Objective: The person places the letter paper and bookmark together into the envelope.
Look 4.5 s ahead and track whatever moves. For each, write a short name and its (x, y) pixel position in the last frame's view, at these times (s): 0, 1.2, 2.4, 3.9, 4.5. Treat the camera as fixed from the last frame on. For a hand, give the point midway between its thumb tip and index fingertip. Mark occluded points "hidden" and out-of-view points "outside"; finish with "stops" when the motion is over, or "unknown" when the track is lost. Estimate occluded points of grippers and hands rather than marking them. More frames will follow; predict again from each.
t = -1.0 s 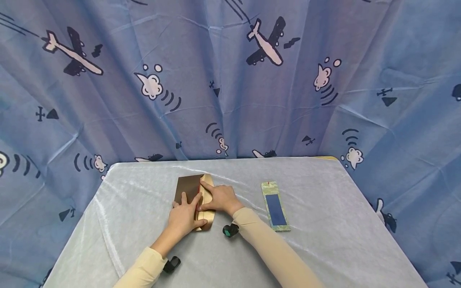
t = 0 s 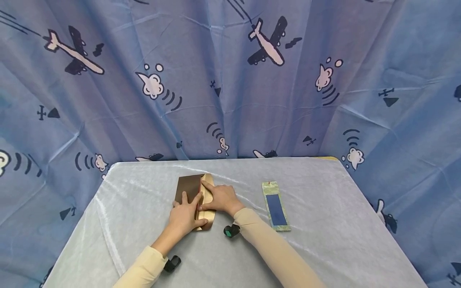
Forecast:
right hand: (209, 194) (218, 195) (258, 193) (278, 199) (279, 198)

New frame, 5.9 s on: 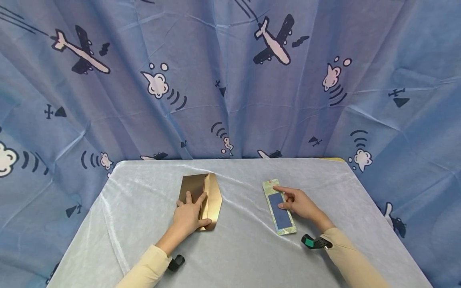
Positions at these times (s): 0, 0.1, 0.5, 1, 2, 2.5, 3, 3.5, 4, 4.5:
blue bookmark in pale green packaging: (279, 207) (277, 207) (269, 206) (263, 206) (239, 207) (231, 208) (224, 207) (221, 205) (219, 203) (218, 200)
right hand: (283, 196) (281, 196) (274, 196) (267, 195) (245, 195) (235, 197) (229, 196) (226, 195) (225, 192) (224, 190)

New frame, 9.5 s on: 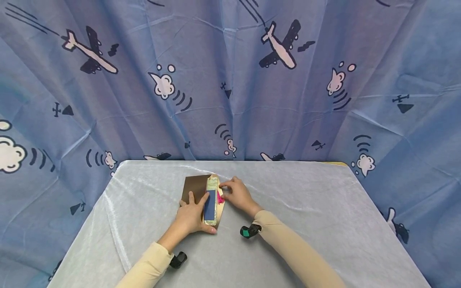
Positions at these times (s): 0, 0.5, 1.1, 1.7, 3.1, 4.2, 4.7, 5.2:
right hand: (228, 191) (225, 192) (223, 192) (221, 192) (217, 193) stops

